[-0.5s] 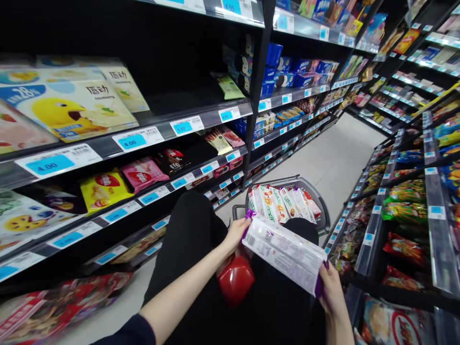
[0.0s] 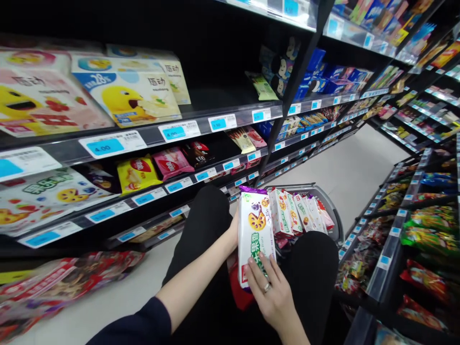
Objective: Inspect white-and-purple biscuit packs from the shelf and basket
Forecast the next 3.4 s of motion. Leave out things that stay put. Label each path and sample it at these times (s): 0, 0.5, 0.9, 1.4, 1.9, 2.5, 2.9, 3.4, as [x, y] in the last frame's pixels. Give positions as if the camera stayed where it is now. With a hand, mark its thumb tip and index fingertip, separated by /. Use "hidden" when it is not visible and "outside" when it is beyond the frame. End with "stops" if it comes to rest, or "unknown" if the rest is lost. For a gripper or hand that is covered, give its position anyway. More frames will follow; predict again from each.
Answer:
white-and-purple biscuit pack: [256, 236] [255, 239] [287, 227] [284, 220] [281, 221] [298, 235] [270, 265] [296, 237]
left hand: [246, 203]/[267, 210] [248, 205]/[261, 202] [255, 206]/[260, 206] [249, 201]/[254, 201] [248, 200]/[252, 201] [254, 206]/[259, 201] [246, 202]/[259, 200] [253, 209]/[266, 209]
right hand: [255, 285]/[243, 271] [278, 255]/[276, 246] [320, 229]/[316, 227] [319, 236]/[315, 233] [313, 238]/[310, 236] [351, 259]/[343, 255] [294, 319]/[295, 326] [348, 253]/[342, 254]

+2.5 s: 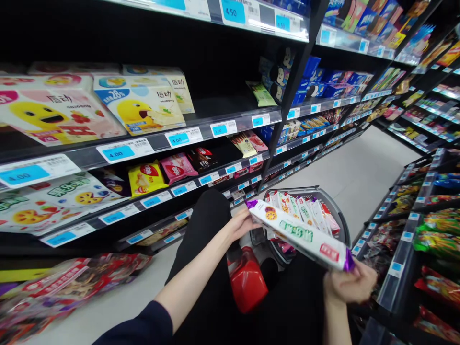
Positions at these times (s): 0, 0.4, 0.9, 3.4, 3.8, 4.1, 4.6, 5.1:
white-and-purple biscuit pack: [299, 236] [269, 264] [296, 237] [238, 220] [310, 271] [338, 277] [347, 268] [356, 272]
left hand: [255, 208]/[260, 202] [247, 203]/[260, 201] [253, 210]/[266, 210] unknown
right hand: [352, 260]/[345, 256] [294, 319]/[295, 326] [349, 253]/[343, 254] [334, 179]/[314, 160] [389, 280]/[367, 242] [414, 314]/[392, 292] [418, 301]/[403, 302] [435, 306]/[425, 317]

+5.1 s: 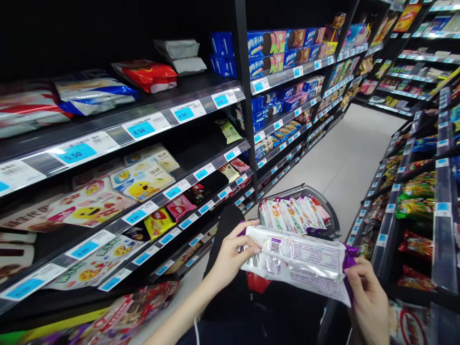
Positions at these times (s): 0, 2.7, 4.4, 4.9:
white-and-purple biscuit pack: [297, 263] [311, 280] stops
left hand: [260, 247]/[259, 255] [287, 270]/[288, 270] [282, 247]/[279, 253] [286, 248]/[282, 254]
right hand: [347, 271]/[348, 279] [299, 277]/[294, 270] [335, 281]/[340, 288] [346, 294]/[350, 296]

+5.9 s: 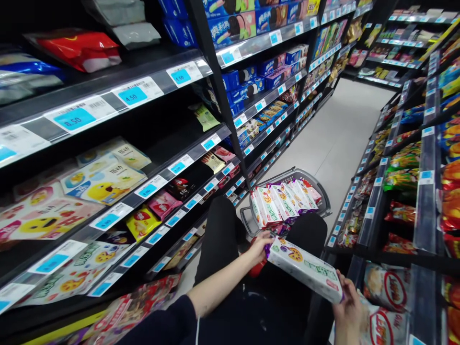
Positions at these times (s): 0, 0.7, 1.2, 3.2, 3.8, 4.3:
white-and-purple biscuit pack: [304, 268] [304, 262] [291, 242] [293, 277] [281, 243] [282, 242]
left hand: [277, 238]/[275, 235] [278, 235]/[279, 245] [256, 216]/[257, 232] [209, 243]/[224, 231] [239, 210]/[242, 223] [241, 219]/[258, 223]
right hand: [348, 282]/[345, 282] [333, 266]/[328, 263] [326, 239]/[323, 234] unknown

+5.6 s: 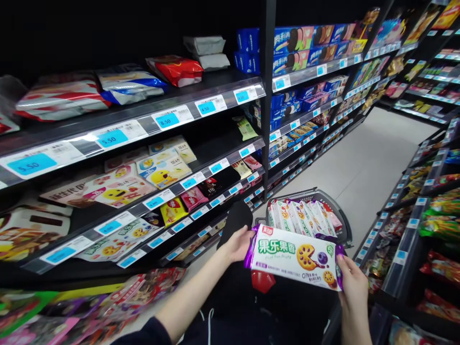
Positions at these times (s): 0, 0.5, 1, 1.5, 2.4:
white-and-purple biscuit pack: [295, 258] [304, 268] [248, 243] [286, 233] [293, 230]
left hand: [252, 230]/[271, 233] [249, 220]/[257, 218] unknown
right hand: [336, 255]/[336, 255] [359, 303]/[360, 300] [228, 286]/[220, 272] [317, 246]/[315, 244] [333, 246]/[334, 244]

